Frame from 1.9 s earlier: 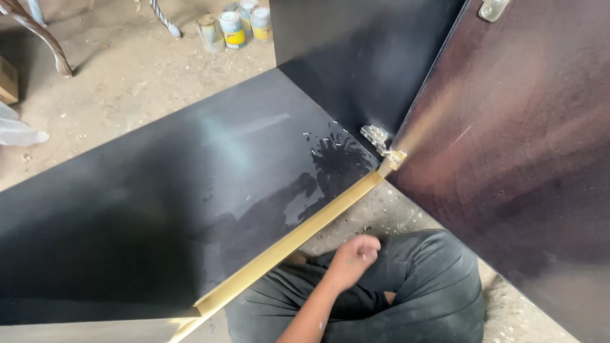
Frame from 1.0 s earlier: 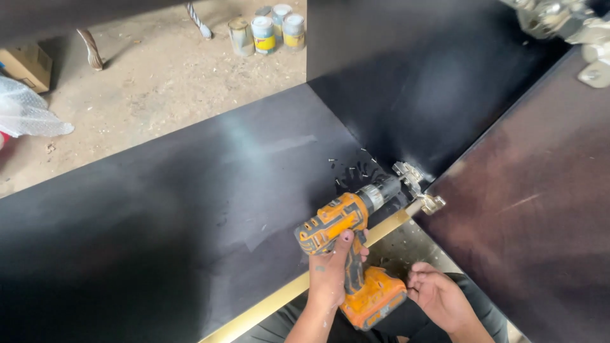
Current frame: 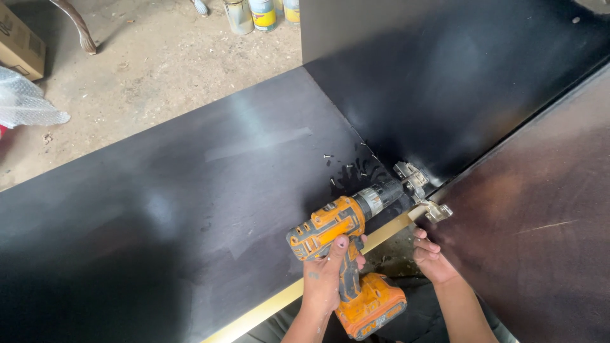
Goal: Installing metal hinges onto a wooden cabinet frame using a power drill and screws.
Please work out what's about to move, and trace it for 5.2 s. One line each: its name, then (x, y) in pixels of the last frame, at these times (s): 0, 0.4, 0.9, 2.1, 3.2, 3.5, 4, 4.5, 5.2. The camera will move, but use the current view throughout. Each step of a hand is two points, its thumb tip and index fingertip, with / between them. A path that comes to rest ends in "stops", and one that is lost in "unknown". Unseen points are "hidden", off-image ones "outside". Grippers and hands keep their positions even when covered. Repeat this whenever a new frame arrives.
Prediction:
orange cordless drill: (336, 233) (335, 238) (334, 240) (331, 241) (338, 238) (340, 245) (344, 251) (342, 249) (337, 238)
left hand: (343, 238)/(344, 220) (342, 240)/(343, 221) (336, 237)/(350, 232) (335, 239)/(348, 228) (347, 236)/(354, 229) (348, 238)/(360, 240) (347, 249)/(364, 245) (351, 246)/(362, 238) (342, 236)/(358, 232)
right hand: (440, 226)/(430, 227) (429, 228)/(425, 230) (429, 334)/(412, 324) (394, 333)/(377, 327) (419, 258)/(405, 247) (413, 248)/(398, 235) (416, 251)/(403, 236) (412, 254)/(398, 240) (405, 259)/(393, 243)

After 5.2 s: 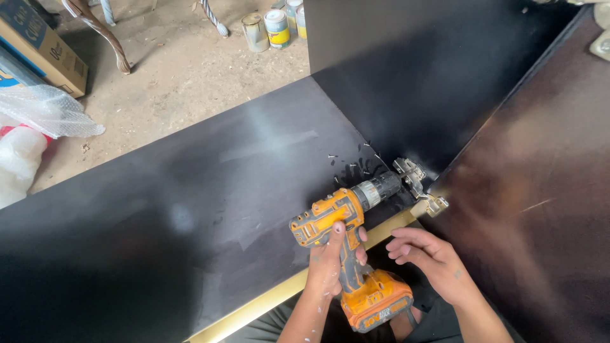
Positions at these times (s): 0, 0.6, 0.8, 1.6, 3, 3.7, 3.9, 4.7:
orange cordless drill: (335, 225) (318, 244) (306, 258) (322, 172) (377, 82) (330, 108) (314, 106) (271, 118)
dark brown cabinet door with metal hinges: (543, 205) (543, 205) (543, 205) (543, 205) (543, 205) (543, 205) (543, 205) outside
left hand: (339, 222)/(356, 221) (323, 236)/(344, 231) (321, 248)/(334, 241) (382, 133)/(376, 140) (413, 62)/(398, 90) (372, 89)/(378, 82) (365, 82)/(372, 80) (358, 93)/(370, 85)
right hand: (403, 249)/(392, 234) (410, 188)/(386, 181) (393, 176)/(378, 171) (437, 166)/(422, 138) (598, 2)/outside unknown

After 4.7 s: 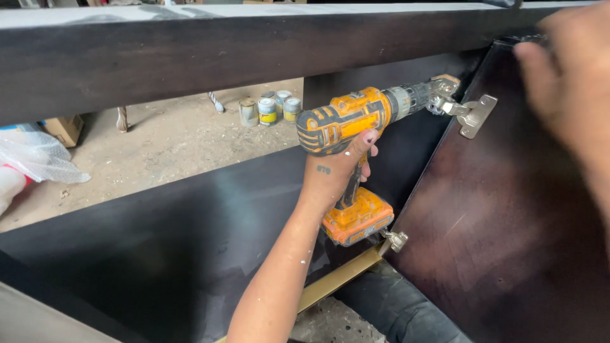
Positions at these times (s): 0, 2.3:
orange cordless drill: (353, 129) (270, 222)
dark brown cabinet door with metal hinges: (515, 200) (537, 233)
left hand: (372, 131)/(372, 132) (401, 161)/(392, 168)
right hand: (529, 42)/(538, 46) (549, 91)/outside

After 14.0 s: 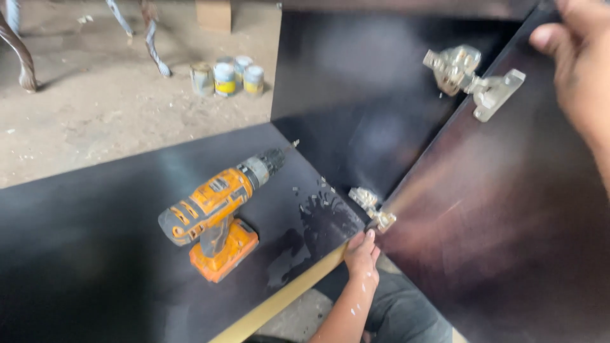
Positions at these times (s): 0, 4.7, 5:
orange cordless drill: (217, 206) (214, 197) (233, 137)
dark brown cabinet door with metal hinges: (510, 191) (489, 192) (489, 196)
left hand: (371, 230)/(365, 229) (244, 206)/(230, 197) (283, 155)/(267, 145)
right hand: (542, 29)/(554, 31) (521, 33)/(543, 51) (521, 31)/(537, 48)

